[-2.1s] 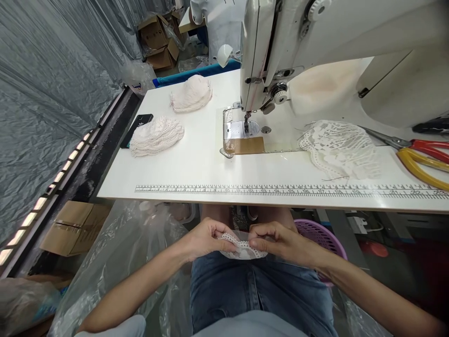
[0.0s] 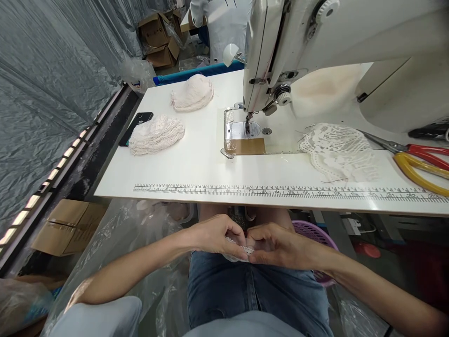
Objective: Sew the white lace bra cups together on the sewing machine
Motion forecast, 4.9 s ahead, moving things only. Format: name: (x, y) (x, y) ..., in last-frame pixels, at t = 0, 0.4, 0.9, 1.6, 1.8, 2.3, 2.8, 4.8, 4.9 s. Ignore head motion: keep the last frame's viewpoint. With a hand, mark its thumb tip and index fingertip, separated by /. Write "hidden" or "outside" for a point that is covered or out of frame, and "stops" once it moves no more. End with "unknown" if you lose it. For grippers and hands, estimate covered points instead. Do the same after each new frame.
white lace bra cup: (240, 252) (237, 246) (285, 146) (264, 161) (264, 162) (262, 160) (263, 161) (266, 137) (255, 137)
left hand: (251, 262)/(246, 256) (227, 255)/(225, 251) (263, 156)/(262, 158) (236, 157)/(254, 163) (237, 157)/(254, 161) (234, 156)/(256, 159) (235, 157)/(257, 159) (238, 133)/(254, 129) (239, 133)/(253, 129)
right hand: (248, 258)/(258, 262) (254, 255)/(258, 259) (308, 157)/(311, 160) (263, 141)/(258, 148) (269, 143)/(265, 150) (262, 139)/(260, 146) (255, 136)/(255, 143) unknown

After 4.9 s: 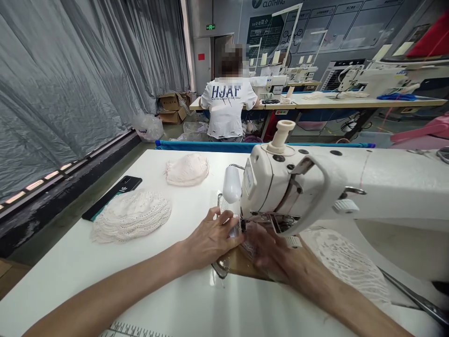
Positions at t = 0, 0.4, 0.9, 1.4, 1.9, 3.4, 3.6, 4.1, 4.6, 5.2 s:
white lace bra cup: (251, 249) (257, 239) (256, 238) (257, 237) (256, 233) hidden hidden outside outside outside
left hand: (232, 236)/(248, 234) (234, 239)/(239, 246) (235, 242)/(237, 250) (233, 238)/(237, 246) (224, 230)/(239, 226) unknown
right hand: (254, 252)/(250, 235) (257, 271)/(247, 262) (257, 274)/(246, 260) (255, 272)/(246, 256) (252, 245)/(252, 229) unknown

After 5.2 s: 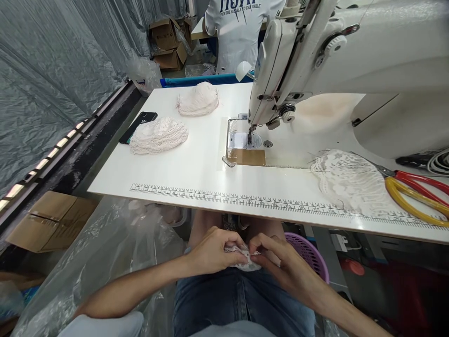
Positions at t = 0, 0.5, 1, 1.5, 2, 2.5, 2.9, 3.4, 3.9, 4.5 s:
white lace bra cup: (244, 258) (244, 261) (245, 261) (249, 258) (253, 263) (248, 252) (222, 235) (225, 169) (233, 154) (227, 139)
left hand: (250, 260)/(245, 257) (248, 265)/(245, 259) (250, 254)/(247, 253) (246, 253)/(235, 251) (251, 262)/(246, 259) (250, 257)/(245, 250) (233, 199)/(230, 203) (250, 151)/(247, 153) (243, 131)/(245, 139) (252, 153)/(252, 142)
right hand: (254, 253)/(251, 256) (249, 251)/(256, 258) (251, 251)/(250, 248) (258, 269)/(256, 271) (257, 277)/(262, 278) (247, 248)/(259, 260) (234, 215)/(252, 229) (271, 152)/(254, 153) (266, 152)/(250, 154) (266, 150)/(252, 152)

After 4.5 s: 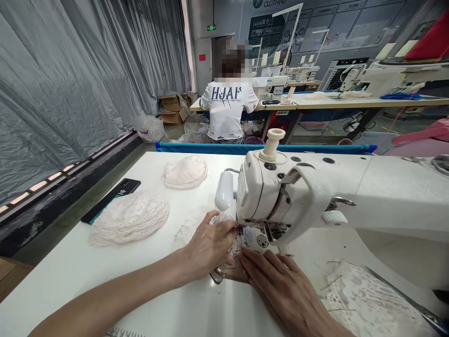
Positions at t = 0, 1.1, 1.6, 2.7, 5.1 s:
white lace bra cup: (210, 232) (208, 229) (207, 227) hidden outside
white lace bra cup: (372, 301) (372, 301) (372, 301) (372, 301) outside
left hand: (242, 259)/(240, 238) (232, 258)/(239, 260) (232, 251)/(233, 257) outside outside

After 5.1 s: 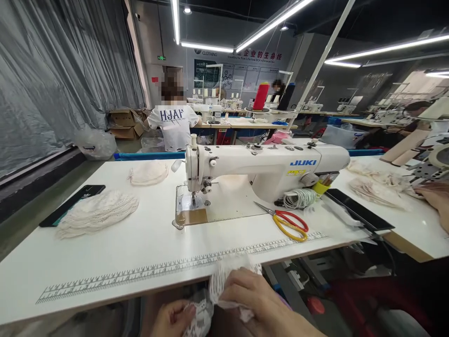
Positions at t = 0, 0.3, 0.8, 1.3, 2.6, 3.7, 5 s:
white lace bra cup: (199, 318) outside outside outside outside outside outside
white lace bra cup: (233, 278) outside outside outside outside stops
left hand: (197, 302)/(200, 314) (206, 306)/(212, 311) (202, 335)/(213, 332) (202, 335)/(209, 331) outside outside outside
right hand: (230, 300)/(222, 311) (212, 320)/(212, 318) (201, 325)/(204, 334) (199, 316)/(201, 326) (210, 328)/(206, 329) outside outside

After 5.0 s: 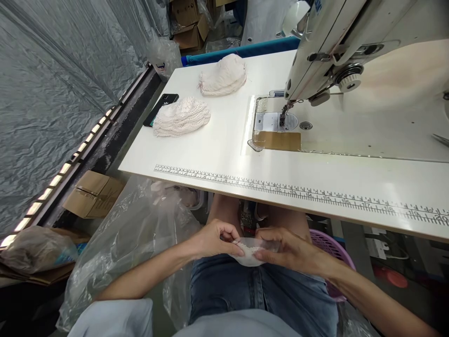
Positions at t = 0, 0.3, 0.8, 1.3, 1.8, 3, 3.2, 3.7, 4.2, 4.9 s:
white lace bra cup: (250, 251) (250, 249) (250, 251) (248, 249) (251, 256) (257, 260) (240, 253) (232, 244) (236, 252) (238, 259)
white lace bra cup: (250, 256) (251, 254) (251, 257) (248, 254) (250, 261) (256, 266) (239, 259) (231, 250) (236, 259) (238, 266)
left hand: (249, 256)/(241, 251) (249, 265)/(247, 249) (245, 260)/(247, 251) (246, 253)/(241, 254) (248, 262)/(248, 256) (243, 266)/(240, 261) (232, 261)/(225, 255) (213, 247)/(205, 244) (224, 260)/(214, 253) (226, 264)/(215, 257)
right hand: (256, 255)/(263, 259) (254, 251)/(261, 259) (257, 253)/(259, 257) (259, 255)/(264, 259) (262, 251)/(267, 262) (270, 260)/(268, 263) (277, 247)/(268, 225) (250, 249)/(260, 247) (250, 248)/(254, 249) (259, 282)/(248, 256)

